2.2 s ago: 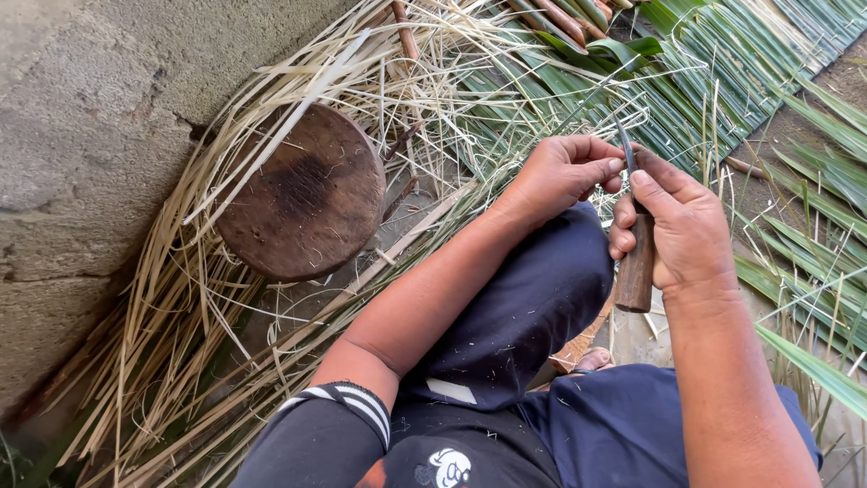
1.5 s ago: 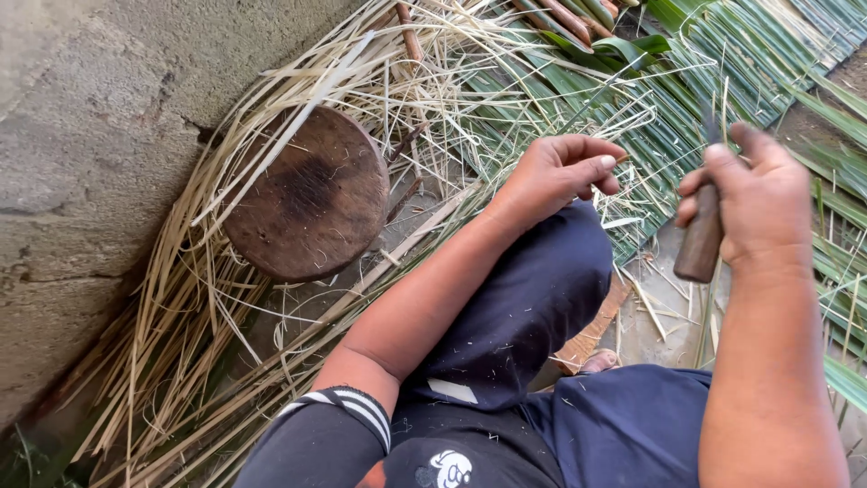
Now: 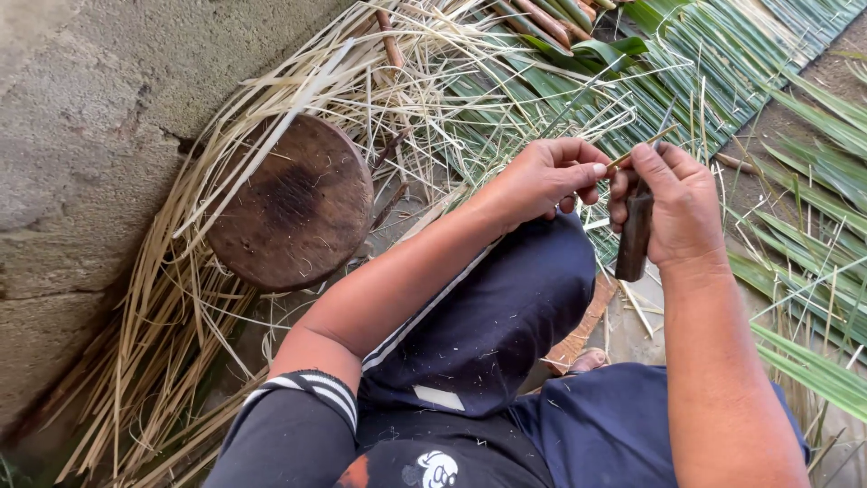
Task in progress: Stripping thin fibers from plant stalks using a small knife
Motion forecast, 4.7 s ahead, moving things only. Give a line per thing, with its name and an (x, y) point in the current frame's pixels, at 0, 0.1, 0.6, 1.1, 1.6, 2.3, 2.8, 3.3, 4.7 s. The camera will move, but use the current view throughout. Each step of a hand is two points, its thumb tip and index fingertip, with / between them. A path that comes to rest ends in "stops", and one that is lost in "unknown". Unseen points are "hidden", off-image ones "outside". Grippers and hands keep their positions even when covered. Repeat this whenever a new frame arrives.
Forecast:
small knife with wooden handle: (637, 217) (635, 218) (713, 188) (752, 185) (733, 172) (640, 159) (648, 212) (618, 246) (613, 155)
long thin green stalk strip: (610, 165) (614, 162) (593, 186) (468, 233) (462, 261) (475, 237) (581, 129) (586, 135) (408, 252)
left hand: (600, 170)/(607, 174) (603, 168)/(607, 172) (556, 177)/(561, 181) (267, 306)/(278, 344) (300, 379)/(328, 387) (449, 233)/(459, 226) (568, 144)/(586, 129) (580, 151)/(592, 141) (583, 177)/(594, 166)
right hand: (642, 149)/(630, 162) (645, 145)/(641, 152) (735, 121)/(737, 132) (772, 135)/(775, 139) (749, 119)/(746, 127) (620, 130)/(625, 138) (629, 190)/(628, 173) (608, 219)/(596, 229) (602, 169)/(610, 176)

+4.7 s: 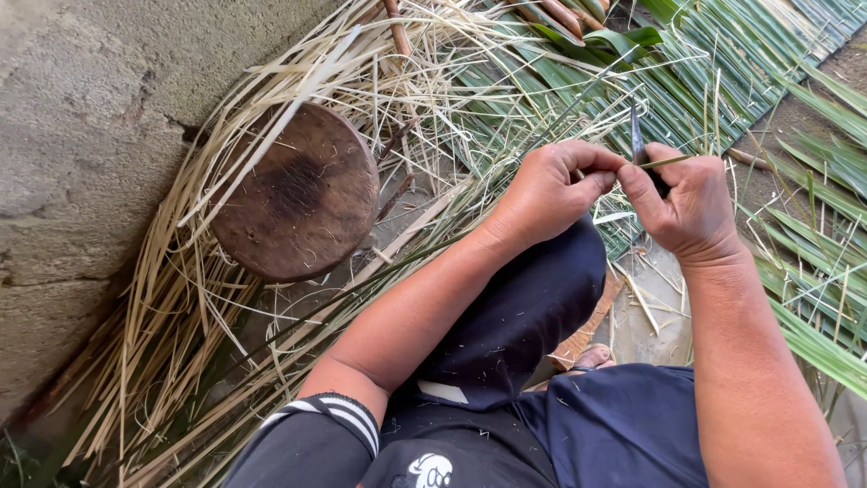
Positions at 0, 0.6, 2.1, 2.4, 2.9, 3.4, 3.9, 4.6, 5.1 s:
small knife with wooden handle: (641, 160) (630, 170) (627, 168) (627, 168) (615, 159) (617, 212) hidden hidden hidden
long thin green stalk strip: (420, 255) (429, 232) (426, 230) (427, 239) (417, 260) (411, 258) (416, 253) (606, 156) (612, 171)
left hand: (608, 183)/(621, 172) (596, 188)/(608, 177) (597, 189)/(610, 179) (596, 185)/(611, 175) (588, 173)/(605, 160) (579, 170)/(603, 145) (582, 170)/(604, 147) (584, 167)/(607, 143) (598, 174)/(614, 161)
right hand: (628, 174)/(636, 182) (619, 181)/(632, 191) (616, 179)/(627, 186) (618, 175)/(628, 188) (596, 159)/(610, 185) (581, 204)/(607, 211) (573, 207)/(580, 199) (636, 154)/(638, 147) (639, 164)/(643, 162)

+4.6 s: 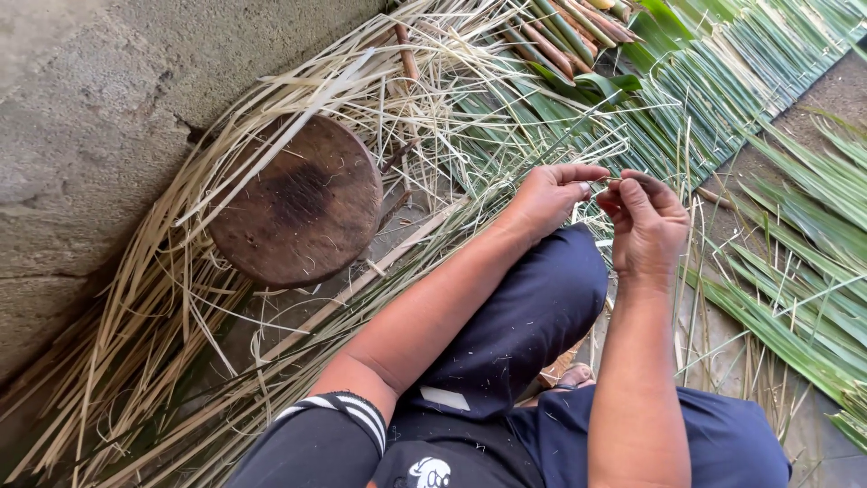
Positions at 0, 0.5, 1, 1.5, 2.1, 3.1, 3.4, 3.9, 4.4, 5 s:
long thin green stalk strip: (604, 182) (611, 195) (617, 190) (607, 187) (613, 181) (625, 182) (620, 185) (617, 189) (619, 190) (602, 199)
left hand: (584, 190)/(605, 171) (599, 197)/(612, 187) (630, 156)/(606, 186) (612, 125)/(593, 173) (589, 119)/(586, 171) (627, 128)/(610, 187) (594, 123)/(598, 158) (643, 135)/(621, 173) (669, 131)/(635, 166) (631, 100)/(619, 142)
right hand: (632, 182)/(634, 176) (636, 190)/(639, 189) (639, 190)/(642, 189) (638, 191)/(638, 193) (619, 185)/(616, 183) (620, 181)/(621, 181) (612, 183)/(611, 183) (605, 191)/(610, 189) (604, 195)/(611, 186) (583, 211)/(590, 200)

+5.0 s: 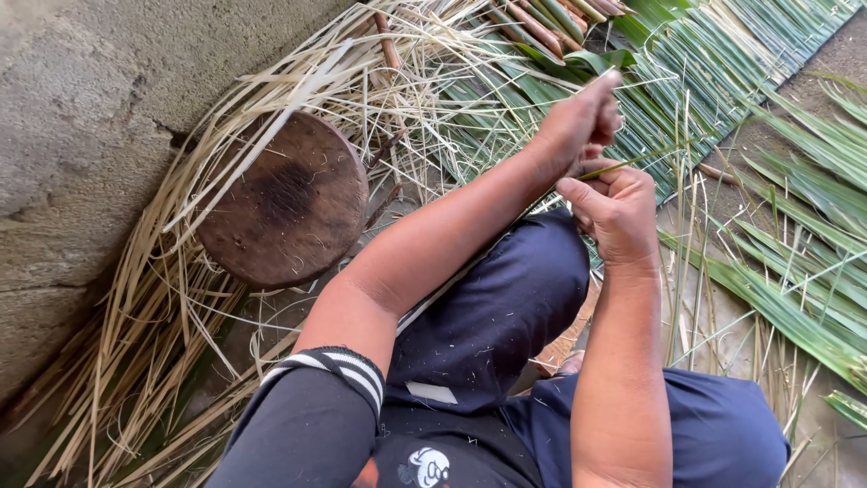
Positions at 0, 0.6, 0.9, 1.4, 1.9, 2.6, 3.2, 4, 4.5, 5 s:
long thin green stalk strip: (585, 176) (605, 167) (604, 164) (599, 162) (598, 163) (591, 165) (588, 165) (596, 159) (588, 164) (583, 164)
left hand: (609, 72)/(600, 116) (658, 91)/(639, 142) (603, 80)/(599, 118) (623, 96)/(607, 136) (626, 90)/(603, 137) (609, 73)/(604, 114) (584, 69)/(581, 109) (641, 95)/(622, 135) (638, 90)/(627, 133) (631, 80)/(617, 126)
right hand: (565, 188)/(571, 177) (587, 175)/(593, 164) (590, 174)/(597, 162) (588, 171)/(594, 163) (590, 173)/(595, 165) (574, 173)/(584, 157) (571, 176)/(580, 167) (577, 164)/(583, 153) (569, 173)/(577, 160) (566, 173)/(573, 162)

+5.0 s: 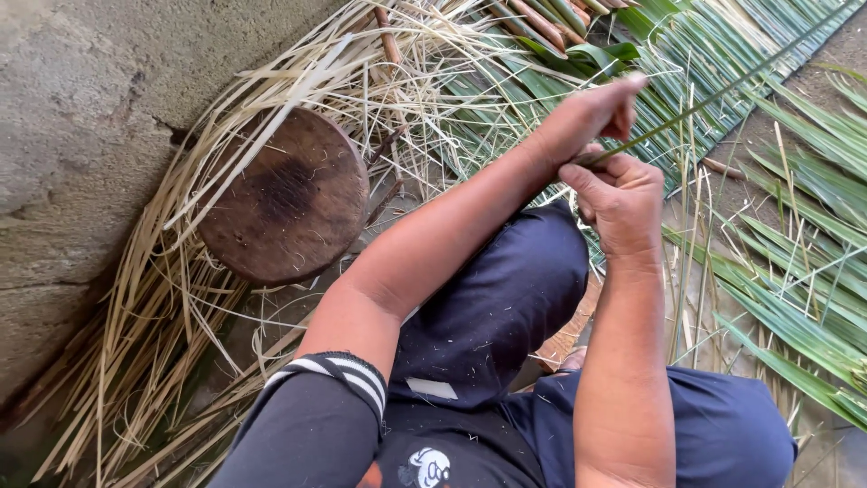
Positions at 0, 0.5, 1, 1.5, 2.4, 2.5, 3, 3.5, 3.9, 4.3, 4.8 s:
long thin green stalk strip: (587, 163) (588, 162) (590, 158) (586, 157) (606, 148) (600, 152) (606, 149) (578, 163) (579, 161) (595, 154) (594, 150)
left hand: (635, 79)/(622, 125) (648, 83)/(632, 124) (640, 69)/(629, 118) (633, 55)/(621, 105) (620, 80)/(607, 123) (605, 69)/(602, 108) (628, 93)/(626, 133) (607, 61)/(615, 108) (579, 76)/(585, 108) (614, 97)/(608, 143) (614, 78)/(617, 140)
right hand: (570, 172)/(577, 161) (571, 172)/(580, 158) (573, 166)/(581, 164) (567, 165)/(571, 156) (593, 154)/(599, 153) (586, 161)/(591, 154) (592, 158)/(599, 151) (559, 176)/(564, 167) (566, 171)/(572, 156) (580, 164)/(588, 157) (582, 157)/(592, 147)

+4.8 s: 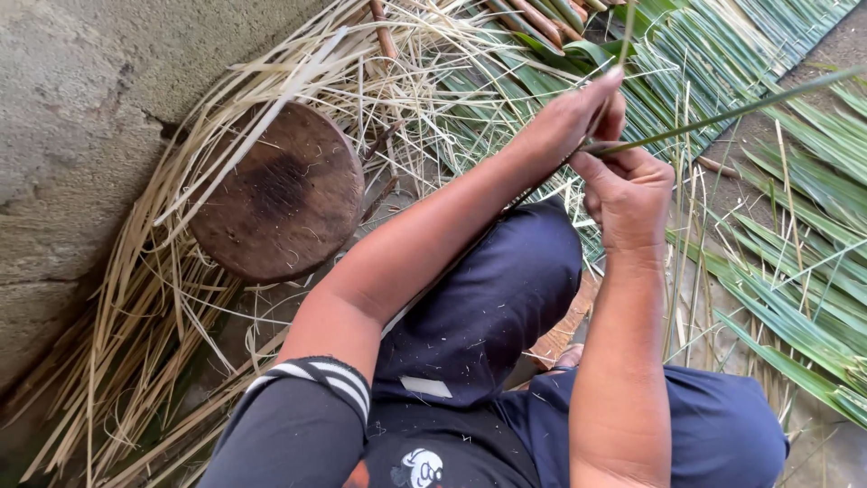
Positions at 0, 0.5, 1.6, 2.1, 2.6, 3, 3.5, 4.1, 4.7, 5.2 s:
long thin green stalk strip: (593, 149) (575, 163) (586, 146) (576, 154) (592, 147) (584, 144) (589, 146) (564, 154) (593, 137) (573, 150)
left hand: (614, 75)/(616, 139) (582, 67)/(589, 109) (630, 81)/(619, 121) (590, 83)/(588, 111) (601, 102)/(602, 132) (583, 91)/(584, 113) (596, 96)/(598, 128) (575, 53)/(578, 76) (602, 86)/(601, 113) (581, 34)/(589, 63)
right hand: (581, 156)/(591, 146) (559, 176)/(565, 160) (570, 149)/(581, 138) (560, 162)/(566, 157) (582, 146)/(588, 143) (572, 145)/(572, 150) (575, 154)/(580, 144) (547, 166)/(551, 156) (583, 142)/(586, 134) (557, 155)/(558, 153)

